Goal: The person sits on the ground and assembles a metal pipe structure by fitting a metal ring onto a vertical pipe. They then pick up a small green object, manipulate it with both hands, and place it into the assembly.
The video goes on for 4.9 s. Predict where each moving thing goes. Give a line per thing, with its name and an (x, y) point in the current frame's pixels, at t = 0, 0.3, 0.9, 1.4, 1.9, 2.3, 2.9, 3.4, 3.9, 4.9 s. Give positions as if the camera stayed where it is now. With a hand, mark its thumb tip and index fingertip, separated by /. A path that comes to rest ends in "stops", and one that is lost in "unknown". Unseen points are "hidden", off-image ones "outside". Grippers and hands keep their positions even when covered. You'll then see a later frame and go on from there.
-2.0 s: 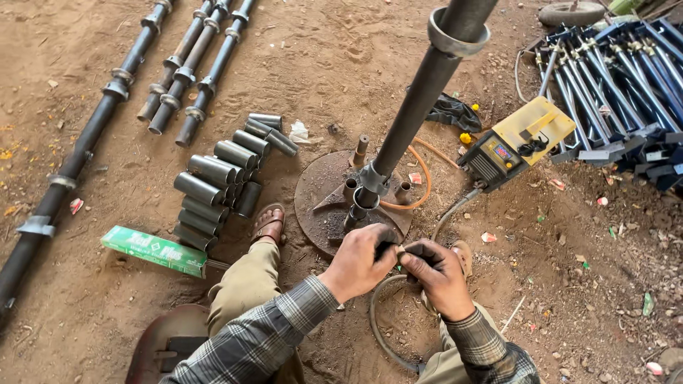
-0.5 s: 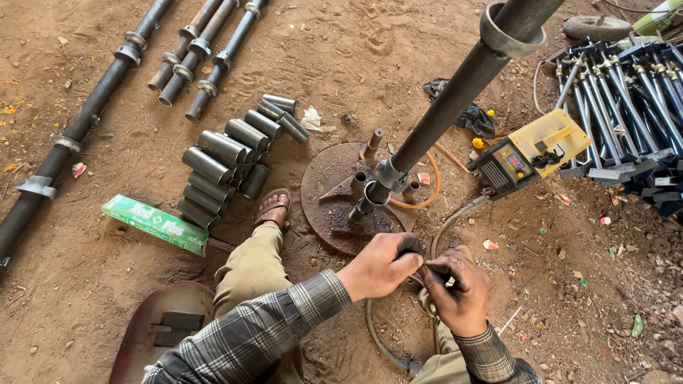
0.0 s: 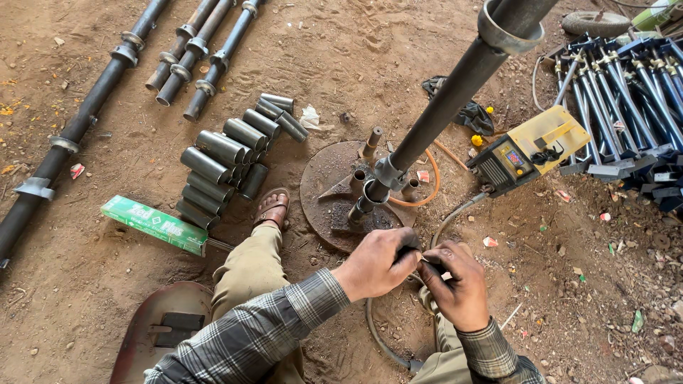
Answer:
small green packet: (422, 258) (423, 261) (414, 261) (417, 257) (412, 255) (407, 266) (427, 269) (429, 260) (433, 263) (432, 265)
left hand: (417, 256)/(410, 252) (418, 256)/(412, 256) (409, 261)/(403, 257) (412, 251)/(406, 260) (408, 247)/(407, 255) (397, 233)/(397, 242) (418, 262)/(409, 263) (424, 262)/(417, 256) (425, 263)/(421, 257) (426, 260)/(420, 260)
right hand: (422, 266)/(425, 256) (424, 270)/(426, 260) (415, 273)/(420, 260) (421, 270)/(432, 260) (413, 272)/(426, 255) (408, 280)/(417, 265) (423, 279)/(427, 250) (425, 271)/(430, 254) (434, 276)/(439, 260) (427, 274)/(437, 254)

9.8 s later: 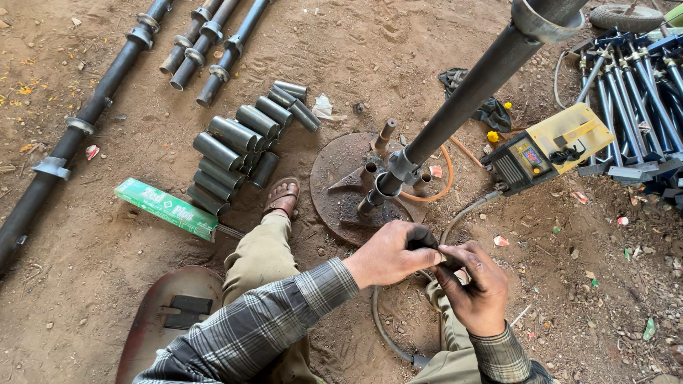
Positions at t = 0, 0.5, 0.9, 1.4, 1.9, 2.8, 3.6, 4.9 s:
small green packet: (442, 258) (441, 258) (441, 258) (440, 258) (441, 257) (440, 256) (439, 256) (407, 267)
left hand: (438, 257)/(429, 258) (437, 258)/(430, 258) (438, 257)/(430, 258) (437, 258)/(429, 257) (438, 258)/(430, 258) (437, 257)/(431, 257) (437, 258)/(429, 258) (396, 225)/(390, 212)
right hand: (434, 268)/(441, 245) (434, 267)/(442, 245) (435, 267)/(443, 245) (434, 267)/(443, 245) (435, 267)/(443, 246) (434, 267)/(442, 245) (434, 268)/(443, 246) (431, 250)/(431, 236)

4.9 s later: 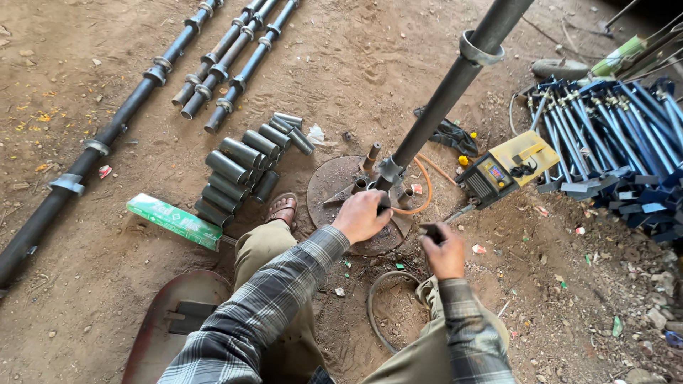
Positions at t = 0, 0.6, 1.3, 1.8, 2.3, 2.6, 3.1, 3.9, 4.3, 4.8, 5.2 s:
left hand: (389, 212)/(384, 203) (353, 194)/(345, 192) (362, 211)/(357, 196) (377, 242)/(388, 212) (378, 250)/(397, 220) (391, 251)/(414, 222) (349, 224)/(356, 202) (337, 223)/(350, 210) (352, 204)/(355, 205) (378, 217)/(369, 213) (380, 226)/(366, 214)
right hand: (419, 234)/(419, 223) (490, 278)/(489, 270) (453, 252)/(453, 249) (405, 216)/(402, 199) (433, 211)/(397, 191) (418, 230)/(403, 197) (372, 247)/(371, 221) (367, 250)/(361, 243) (368, 246)/(356, 225) (360, 240)/(348, 228) (363, 245)/(345, 226)

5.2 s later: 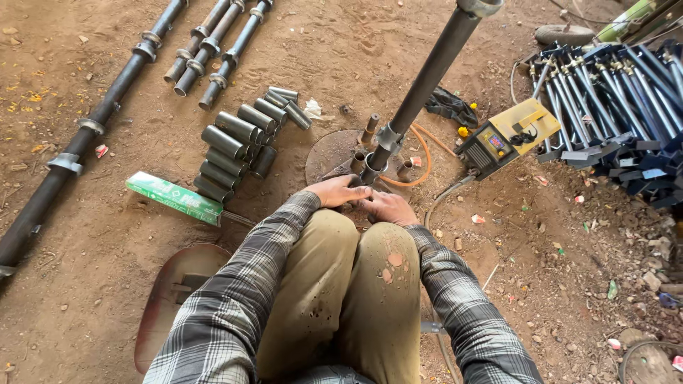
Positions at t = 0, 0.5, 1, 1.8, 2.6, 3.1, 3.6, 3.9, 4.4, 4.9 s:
metal cup ring: (388, 139) (388, 139) (388, 139) (388, 139) (384, 146) (396, 138) (403, 126) (399, 130) (400, 129) (397, 135)
left hand: (381, 191)/(367, 182) (365, 162)/(363, 174) (367, 165)/(363, 175) (298, 202)/(303, 183) (379, 163)/(370, 130) (398, 145)/(389, 124) (405, 136)/(397, 108) (404, 139)/(393, 110) (404, 143)/(395, 108) (401, 148)/(391, 115)
right hand: (364, 212)/(346, 193) (363, 209)/(349, 198) (367, 215)/(355, 207) (421, 239)/(421, 224) (405, 149)/(407, 142) (401, 139)/(403, 133) (422, 126)/(420, 121) (413, 129)/(415, 123) (412, 128)/(413, 121) (405, 132)/(406, 127)

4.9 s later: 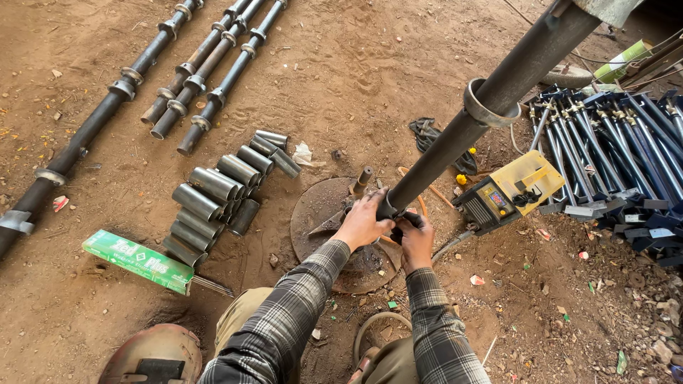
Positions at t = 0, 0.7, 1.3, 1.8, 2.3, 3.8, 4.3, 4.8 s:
left hand: (393, 224)/(383, 184) (385, 227)/(378, 191) (382, 225)/(375, 198) (384, 224)/(375, 199) (383, 221)/(377, 204) (382, 224)/(374, 204) (381, 224)/(378, 205) (384, 221)/(378, 199)
right hand: (398, 210)/(399, 202) (390, 213)/(392, 208) (388, 218)/(388, 203) (386, 222)/(386, 209) (389, 221)/(389, 209) (392, 213)/(389, 206) stops

